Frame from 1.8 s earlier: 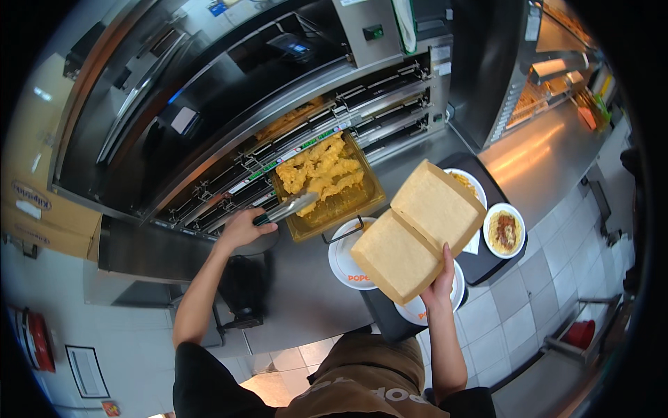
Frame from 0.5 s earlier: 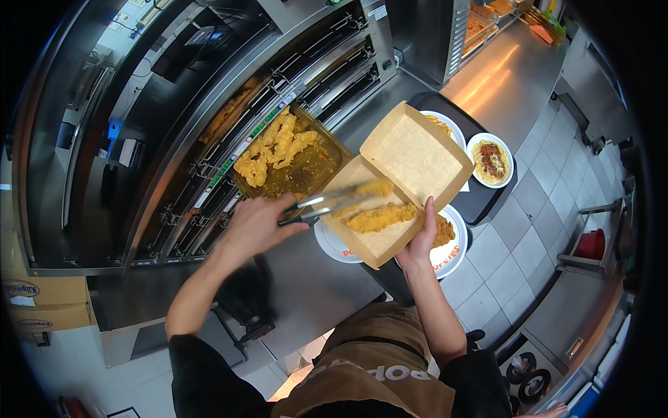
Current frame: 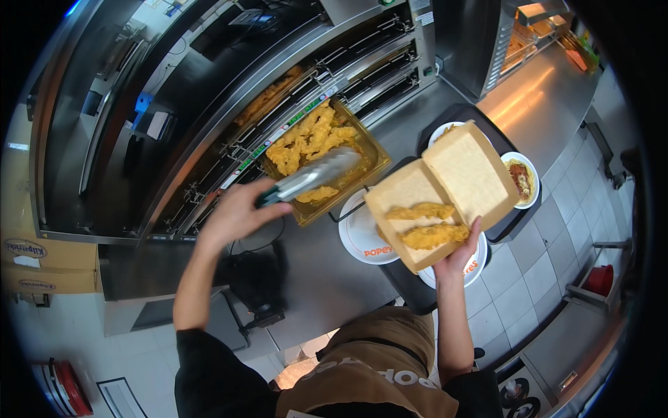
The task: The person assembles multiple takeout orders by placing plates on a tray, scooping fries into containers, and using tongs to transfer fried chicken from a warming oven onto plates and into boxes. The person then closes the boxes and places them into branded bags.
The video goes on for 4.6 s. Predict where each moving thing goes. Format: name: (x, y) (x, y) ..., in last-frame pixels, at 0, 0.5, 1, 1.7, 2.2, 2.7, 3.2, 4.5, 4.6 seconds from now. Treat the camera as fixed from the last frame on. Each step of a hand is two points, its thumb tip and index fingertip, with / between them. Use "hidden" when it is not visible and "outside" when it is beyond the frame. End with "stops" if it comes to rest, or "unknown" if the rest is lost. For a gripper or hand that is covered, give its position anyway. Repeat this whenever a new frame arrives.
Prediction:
orange Popeyes clamshell box: (440, 199) (435, 203) (425, 201) (433, 200) (431, 193) (446, 198) (433, 192) stops
metal tongs with dark handles: (307, 178) (290, 187) (341, 208) (307, 167) (369, 201) (317, 168) (342, 188) (345, 227) (372, 236)
fried chicken tender: (433, 236) (427, 242) (417, 245) (426, 243) (420, 238) (434, 240) (425, 238) (418, 234) (415, 233)
fried chicken tender: (420, 211) (414, 220) (397, 215) (408, 212) (400, 207) (417, 211) (408, 208) hidden hidden
fried chicken tender: hidden (327, 159) (411, 229) (418, 227) (413, 219) (427, 225) (418, 221) (413, 218) (412, 216)
fried chicken tender: hidden hidden (330, 142) (335, 147) (396, 190) (414, 196) (402, 193) hidden hidden
fried chicken tender: hidden hidden hidden hidden (354, 159) (354, 159) (384, 168) (389, 178) (387, 177)
left hand: (289, 215)/(274, 197) (276, 214)/(266, 196) (318, 234)/(303, 213) (305, 186)/(288, 171) (342, 228)/(327, 205) (314, 200)/(288, 186) (318, 217)/(305, 195) (318, 252)/(300, 230) (346, 271)/(330, 242)
right hand: (480, 219)/(457, 202) (471, 221)/(449, 206) (464, 219)/(440, 204) (470, 220)/(450, 205) (467, 215)/(445, 198) (481, 221)/(460, 203) (474, 213)/(447, 195) (467, 217)/(439, 195) (466, 216)/(437, 193)

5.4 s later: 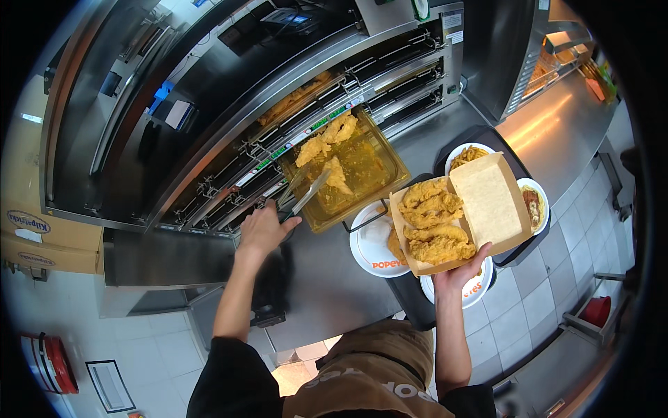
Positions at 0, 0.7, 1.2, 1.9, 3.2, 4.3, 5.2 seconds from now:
orange Popeyes clamshell box: (459, 214) (465, 216) (464, 216) (467, 215) (458, 210) (436, 213) (454, 217)
metal tongs with dark handles: (303, 194) (305, 163) (335, 160) (321, 149) (303, 171) (355, 192) (317, 183)
fried chicken tender: (440, 252) (444, 253) (444, 252) (443, 251) (438, 250) (427, 263) (440, 259)
fried chicken tender: hidden hidden (311, 150) hidden (309, 157) (417, 221) hidden
small fried chicken tender: (336, 176) (362, 177) stops
left hand: (301, 221)/(274, 207) (299, 182)/(282, 167) (328, 188)/(298, 176) (314, 171)/(296, 160) (305, 187)/(281, 184) (341, 206)/(337, 205) (305, 209)/(285, 194)
right hand: (492, 246)/(472, 223) (493, 247)/(474, 224) (492, 247)/(472, 224) (494, 246)/(474, 222) (488, 241)/(468, 218) (477, 233)/(444, 214) (487, 244)/(465, 222)

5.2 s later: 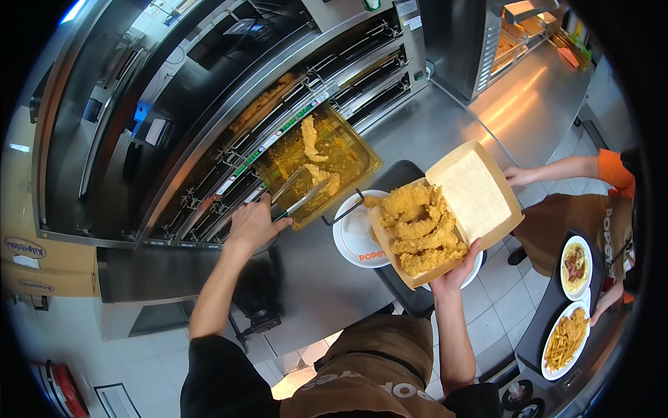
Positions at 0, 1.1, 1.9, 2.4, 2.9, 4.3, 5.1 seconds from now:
orange Popeyes clamshell box: (444, 215) (430, 210) (453, 227) (459, 243) (452, 259) (604, 144) (575, 82)
metal tongs with dark handles: (297, 193) (374, 203) (342, 210) (306, 143) (327, 237) (557, 64) (544, 44)
fried chicken tender: (432, 260) (417, 257) hidden hidden hidden hidden hidden
small fried chicken tender: (324, 180) (399, 215) hidden hidden hidden hidden hidden
left hand: (287, 222)/(266, 208) (325, 208)/(329, 178) (342, 237)/(341, 215) (312, 168)/(303, 153) (336, 258)/(332, 246) (564, 74)/(556, 70) (551, 44)/(546, 49)
right hand: (481, 241)/(456, 219) (466, 233)/(436, 212) (487, 258)/(464, 232) (489, 279)/(470, 248) (481, 304)/(464, 266) (617, 164)/(608, 151) (588, 87)/(575, 86)

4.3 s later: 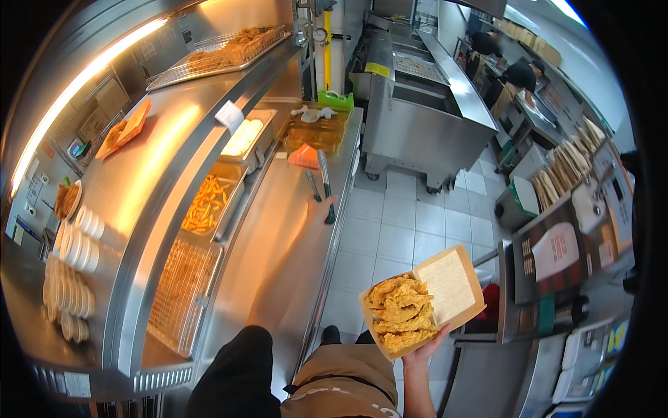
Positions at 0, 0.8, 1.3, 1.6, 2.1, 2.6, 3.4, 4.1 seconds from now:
orange Popeyes clamshell box: (422, 301) (361, 182) (286, 214) (275, 231) (282, 213) (282, 214) (284, 221) (280, 224)
metal tongs with dark handles: (322, 186) (309, 139) stops
left hand: (336, 196)/(324, 195) (310, 148)/(308, 155) (266, 229)/(268, 229) (274, 251)/(273, 249) (274, 216)/(249, 222) (274, 209)/(254, 220) (265, 223)/(260, 236) (261, 228)/(255, 234)
right hand: (452, 325)/(433, 301) (385, 172)/(364, 185) (289, 192)/(287, 210) (272, 182)/(269, 185) (308, 197)/(308, 200) (285, 198)/(293, 195) (280, 201)/(292, 201) (276, 200)/(287, 201)

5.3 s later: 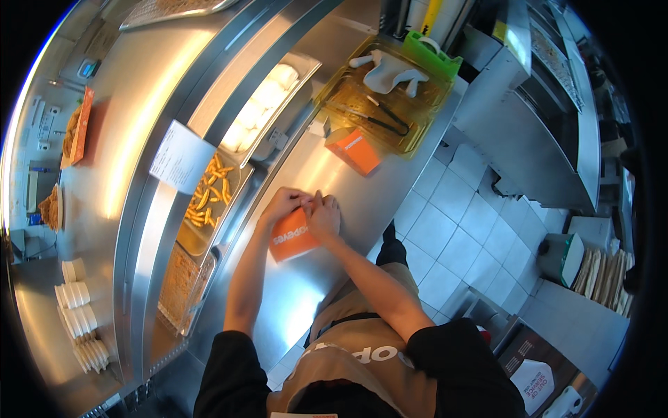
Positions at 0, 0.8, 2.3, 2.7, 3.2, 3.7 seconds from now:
left hand: (305, 200)/(309, 198) (291, 239)/(261, 241) (309, 220)/(294, 215) (313, 220)/(298, 212) (309, 225)/(293, 215) (296, 239)/(283, 239)
right hand: (304, 202)/(320, 193) (447, 64)/(453, 60) (349, 223)/(350, 225) (325, 225)/(332, 221) (322, 223)/(330, 215) (299, 231)/(308, 215)

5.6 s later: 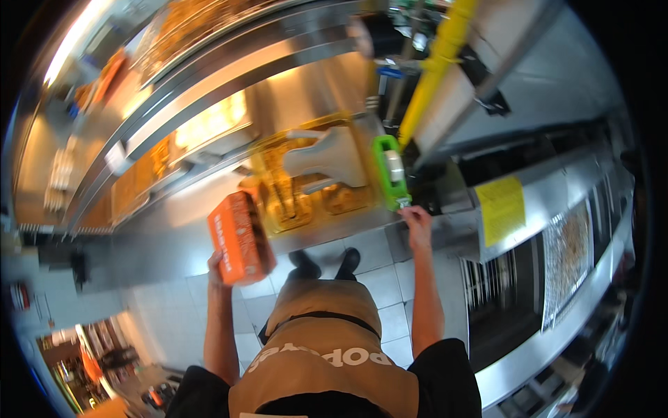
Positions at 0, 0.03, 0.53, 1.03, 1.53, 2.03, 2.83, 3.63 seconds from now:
orange Popeyes clamshell box: (241, 237) (242, 238) (215, 246) (147, 285) (149, 315) (191, 282) (204, 228) (207, 235)
left hand: (215, 250)/(233, 234) (214, 251)/(232, 235) (189, 250)/(209, 237) (143, 272)/(162, 262) (146, 307)/(167, 284) (173, 290)/(190, 258) (191, 223)/(188, 227) (191, 239)/(198, 231)
right hand: (403, 208)/(404, 209) (404, 206)/(404, 207) (309, 253)/(304, 250) (153, 303)/(145, 305) (152, 320)/(136, 315) (234, 224)/(238, 214) (411, 201)/(411, 203) (286, 242)/(285, 239)

